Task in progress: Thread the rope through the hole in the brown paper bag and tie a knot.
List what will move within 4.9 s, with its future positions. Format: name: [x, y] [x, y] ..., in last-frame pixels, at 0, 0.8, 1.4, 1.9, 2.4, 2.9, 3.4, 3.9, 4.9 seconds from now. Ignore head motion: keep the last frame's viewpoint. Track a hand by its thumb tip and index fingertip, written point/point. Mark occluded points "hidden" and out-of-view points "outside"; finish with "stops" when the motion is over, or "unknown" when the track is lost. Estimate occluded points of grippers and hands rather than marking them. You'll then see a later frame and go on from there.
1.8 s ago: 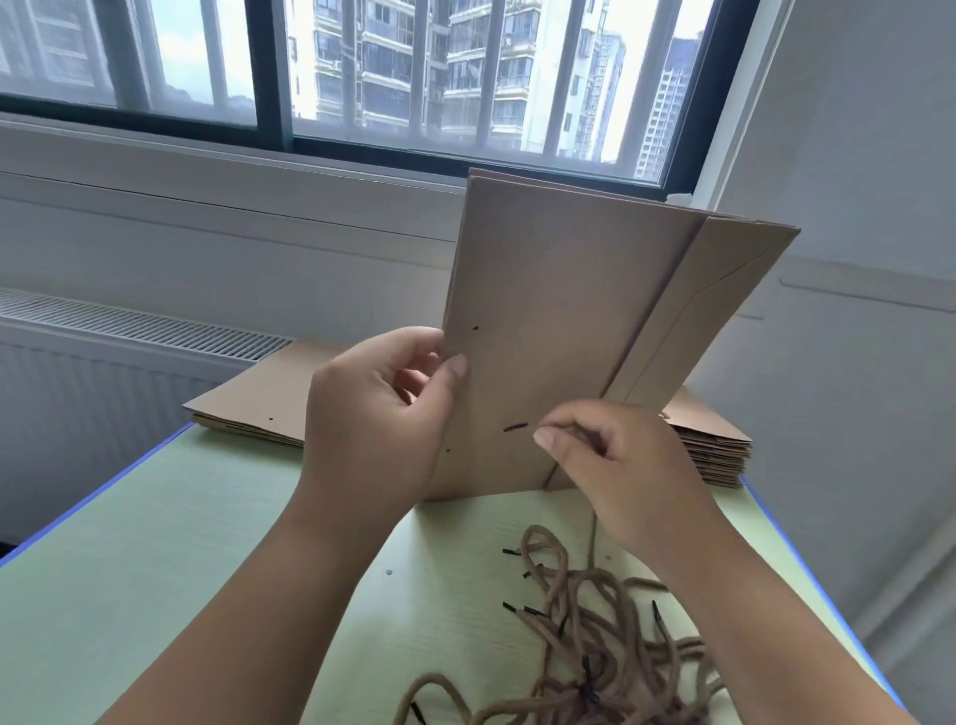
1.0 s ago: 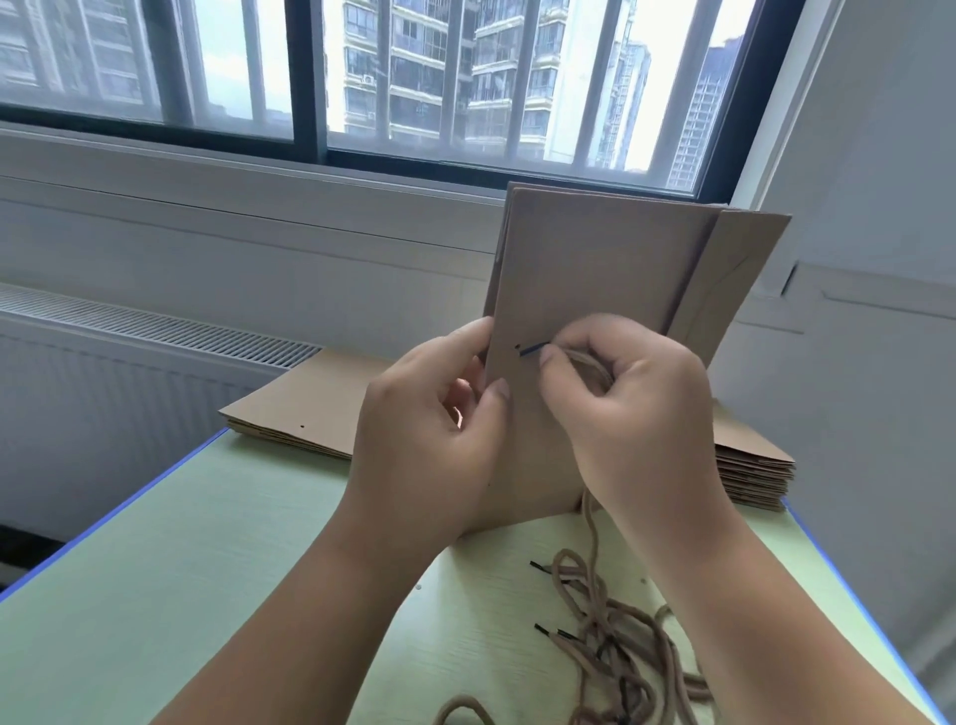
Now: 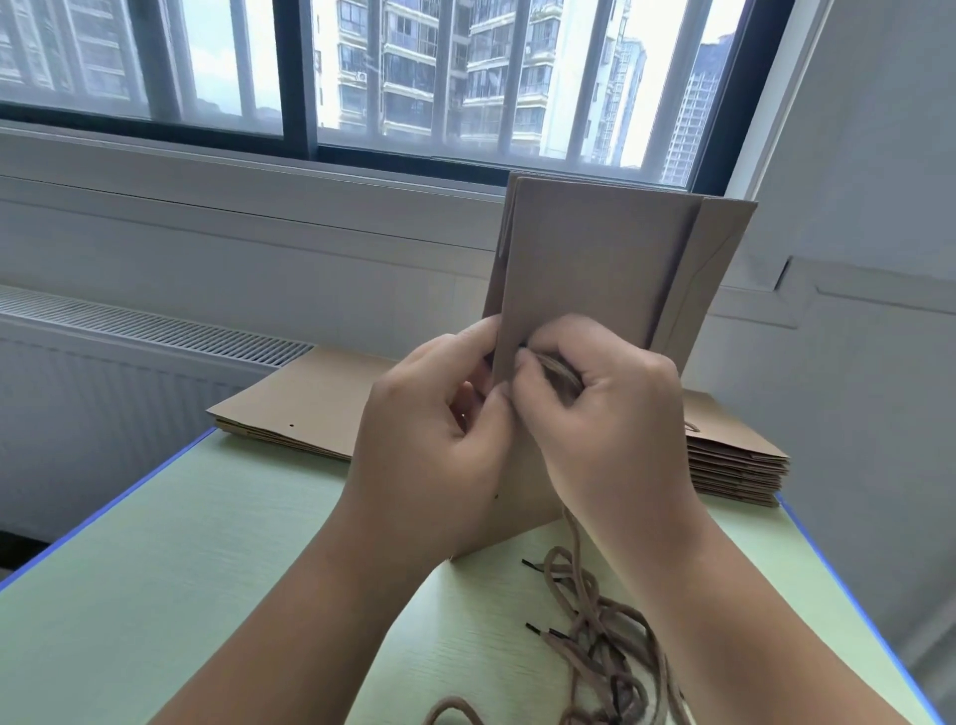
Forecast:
brown paper bag: [590, 321] [594, 333] [582, 357] [574, 353] [576, 352] [581, 351] [585, 350] [583, 349] [592, 353]
brown rope with black tips: [562, 381] [588, 472] [533, 420] [524, 450] [577, 406] [568, 406] [571, 401] [563, 405] [578, 407]
left hand: [500, 378]/[543, 348] [509, 405]/[502, 427] [491, 444]/[503, 464] [473, 437]/[502, 451] [478, 437]/[505, 450] [478, 441]/[509, 455] [483, 440]/[505, 455] [477, 440]/[504, 457] [488, 478]/[498, 504]
right hand: [530, 350]/[536, 381] [549, 349]/[560, 381] [525, 474]/[526, 500] [518, 568]/[539, 573] [523, 501]/[519, 506] [528, 487]/[523, 506] [559, 480]/[551, 481] [522, 481]/[533, 502] [497, 474]/[545, 485]

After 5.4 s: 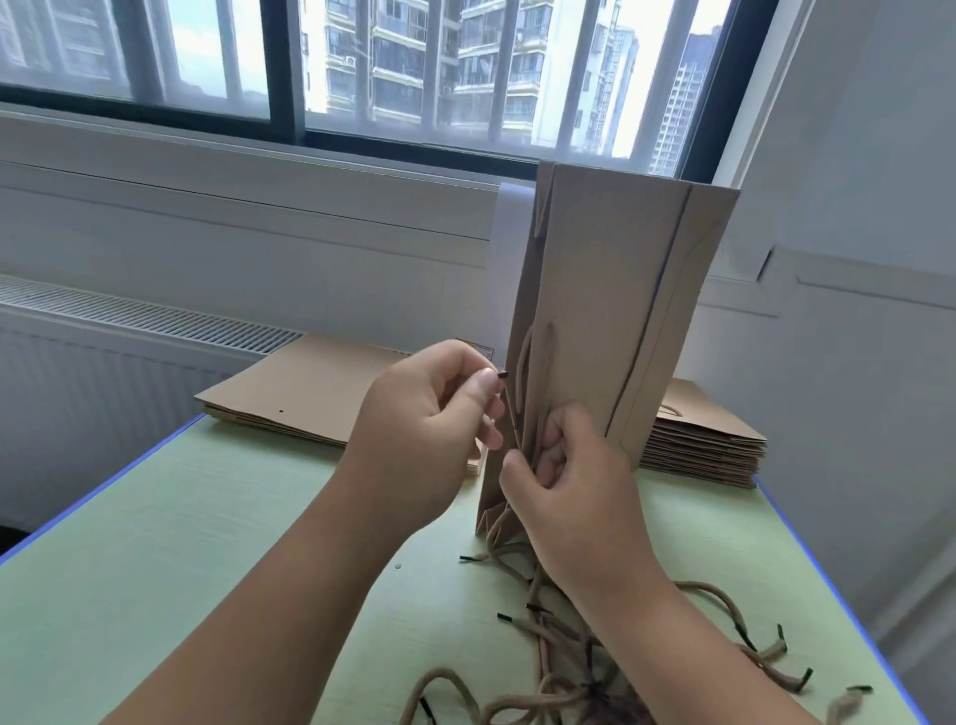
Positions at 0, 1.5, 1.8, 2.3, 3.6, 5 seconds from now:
brown paper bag: [597, 341] [628, 350] [649, 318] [644, 302] [665, 363] [623, 385]
brown rope with black tips: [530, 389] [531, 371] [548, 335] [587, 270] [676, 359] [629, 398]
left hand: [477, 375]/[489, 405] [494, 391]/[530, 347] [497, 376]/[493, 314] [498, 362]/[480, 310] [576, 322]/[576, 327] [561, 422]/[562, 377]
right hand: [509, 456]/[541, 463] [728, 371]/[719, 374] [757, 368]/[747, 384] [710, 386]/[704, 400] [807, 393]/[787, 382] [687, 439]/[657, 406]

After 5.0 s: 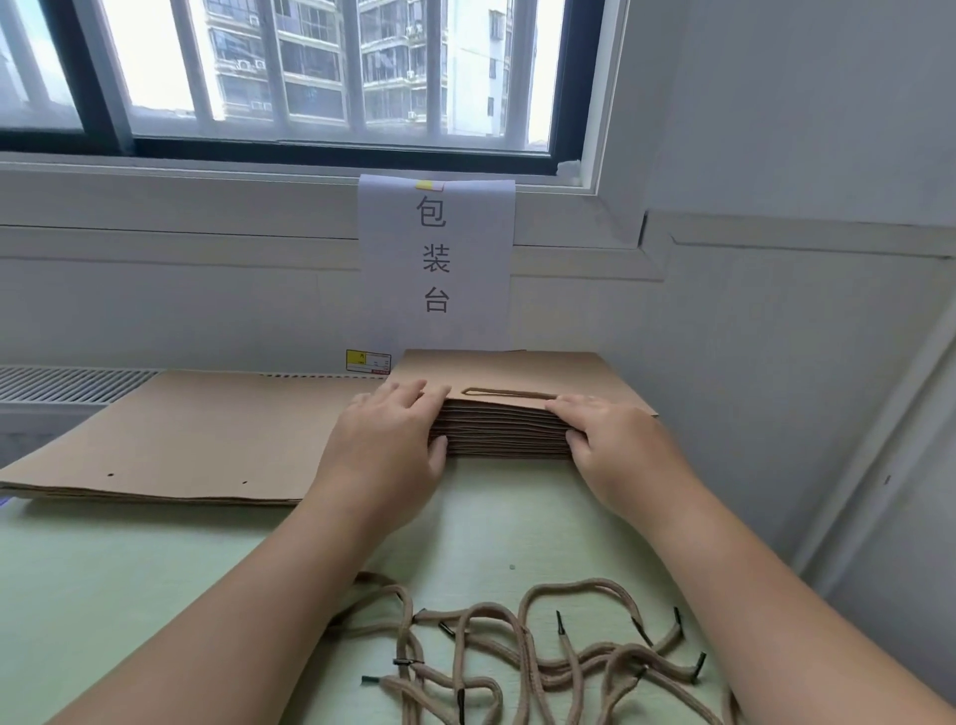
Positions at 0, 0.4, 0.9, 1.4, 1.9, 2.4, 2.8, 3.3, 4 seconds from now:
brown paper bag: [202, 433] [202, 433] [202, 433] [202, 433] [202, 433] [202, 433] [236, 428] [248, 421] [260, 410]
brown rope with black tips: [373, 605] [373, 605] [373, 605] [373, 605] [373, 605] [348, 564] [348, 570] [346, 572] [343, 578]
left hand: [443, 429]/[441, 380] [457, 435]/[453, 376] [471, 465]/[467, 398] [484, 408]/[485, 363] [356, 476]/[362, 463] [305, 490]/[300, 463] [213, 451]/[220, 425] [134, 439]/[148, 413] [183, 430]/[183, 427]
right hand: [577, 424]/[545, 393] [574, 424]/[541, 394] [576, 435]/[536, 408] [580, 398]/[557, 377] [337, 591]/[339, 557] [391, 524]/[384, 537] [390, 528]/[380, 545] [386, 529]/[375, 548] [381, 531]/[371, 549]

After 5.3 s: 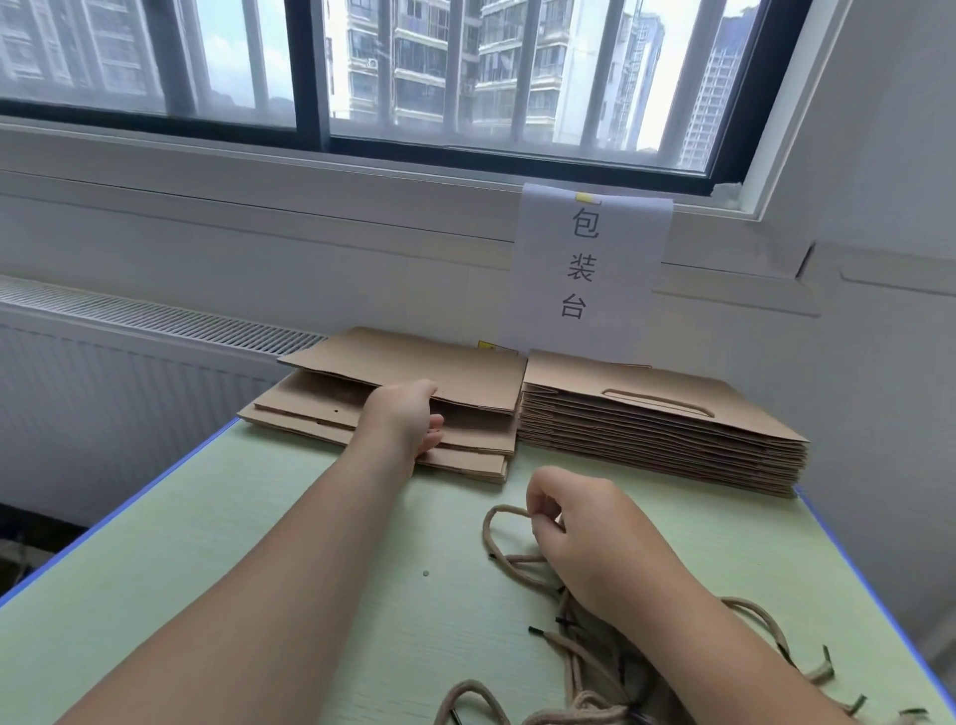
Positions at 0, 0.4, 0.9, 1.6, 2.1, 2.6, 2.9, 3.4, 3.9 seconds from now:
brown paper bag: [415, 368] [394, 379] [414, 303] [528, 270] [580, 382] [594, 353] [611, 353] [609, 363] [594, 363]
brown rope with black tips: [497, 538] [498, 530] [556, 507] [649, 486] [669, 486] [671, 482] [693, 483] [640, 457] [524, 469]
left hand: [427, 384]/[431, 392] [347, 389]/[327, 383] [352, 358]/[362, 316] [387, 344]/[411, 314] [461, 383]/[433, 274] [461, 337]/[450, 315] [471, 337]/[492, 316] [497, 349]/[516, 333] [494, 352]/[517, 324]
right hand: [542, 505]/[534, 517] [540, 504]/[507, 489] [587, 446]/[570, 444] [683, 387]/[676, 367] [709, 384]/[698, 365] [709, 383]/[696, 359] [740, 371]/[720, 350] [634, 346]/[622, 330] [563, 330]/[543, 331]

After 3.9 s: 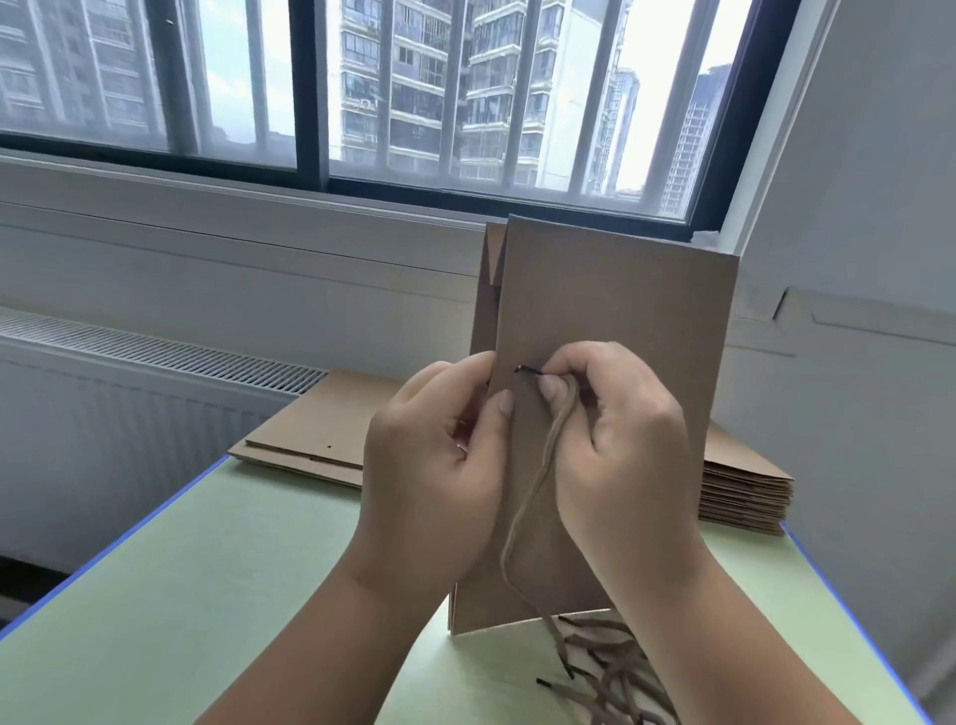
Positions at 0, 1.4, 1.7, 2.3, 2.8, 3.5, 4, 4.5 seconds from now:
brown paper bag: [597, 411] [603, 428] [635, 438] [643, 429] [626, 414] [604, 414] [656, 396] [635, 386]
brown rope with black tips: [523, 508] [604, 537] [634, 555] [596, 567] [600, 444] [548, 495] [596, 499] [564, 481]
left hand: [498, 395]/[521, 370] [558, 424]/[581, 436] [570, 456]/[584, 474] [577, 443]/[574, 469] [557, 459]/[563, 475] [522, 477]/[543, 489] [534, 481]/[548, 487] [512, 455]/[521, 476]
right hand: [564, 375]/[545, 377] [594, 430]/[598, 432] [624, 439]/[627, 432] [590, 465]/[608, 452] [596, 454]/[603, 446] [541, 591]/[563, 596] [487, 585]/[521, 603] [524, 584]/[533, 588]

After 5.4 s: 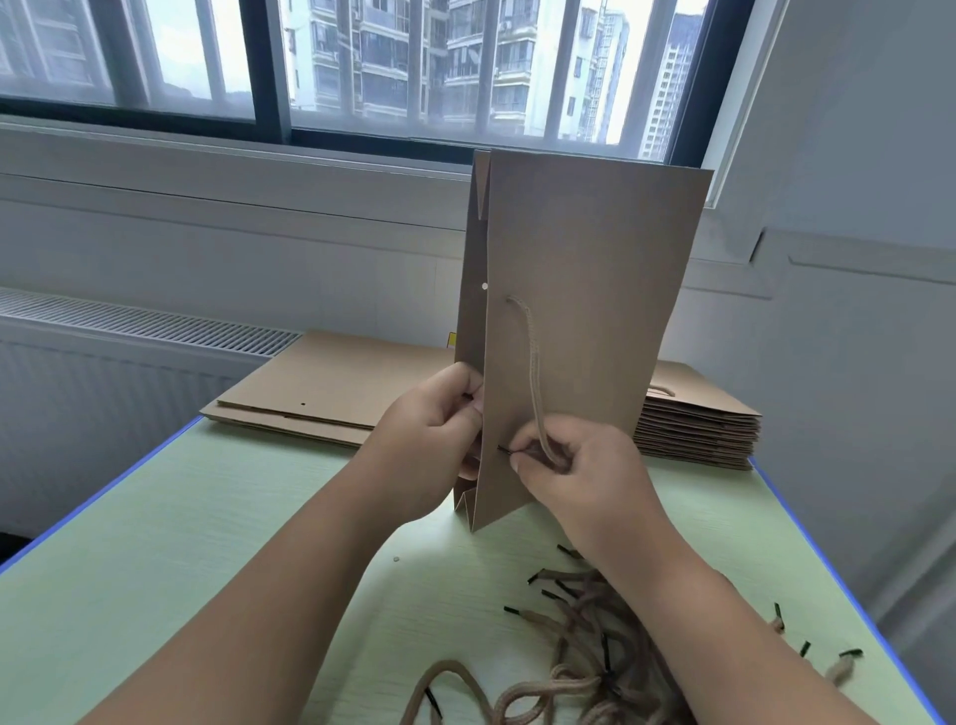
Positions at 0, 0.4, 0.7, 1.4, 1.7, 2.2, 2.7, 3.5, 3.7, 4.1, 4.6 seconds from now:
brown paper bag: [575, 329] [584, 331] [584, 331] [583, 333] [587, 333] [581, 333] [563, 336] [550, 338] [555, 341] [572, 331] [583, 270]
brown rope with black tips: [535, 389] [534, 387] [540, 387] [585, 371] [580, 370] [540, 378] [525, 372] [512, 374] [516, 373] [533, 354] [478, 351]
left hand: [481, 400]/[485, 418] [487, 407]/[495, 427] [470, 444]/[509, 459] [501, 407]/[502, 438] [498, 384]/[499, 410] [454, 345]/[471, 370] [479, 349]/[496, 371] [481, 336]/[499, 361] [485, 343]/[506, 359] [535, 378]/[545, 351] [454, 339]/[475, 301]
right hand: [513, 459]/[511, 465] [505, 454]/[506, 465] [502, 453]/[516, 460] [507, 448]/[552, 460] [507, 450]/[545, 458] [492, 452]/[509, 450] [490, 462]/[510, 465] [485, 469]/[520, 474] [482, 469]/[512, 473] [475, 459]/[473, 415] [637, 349]/[659, 358]

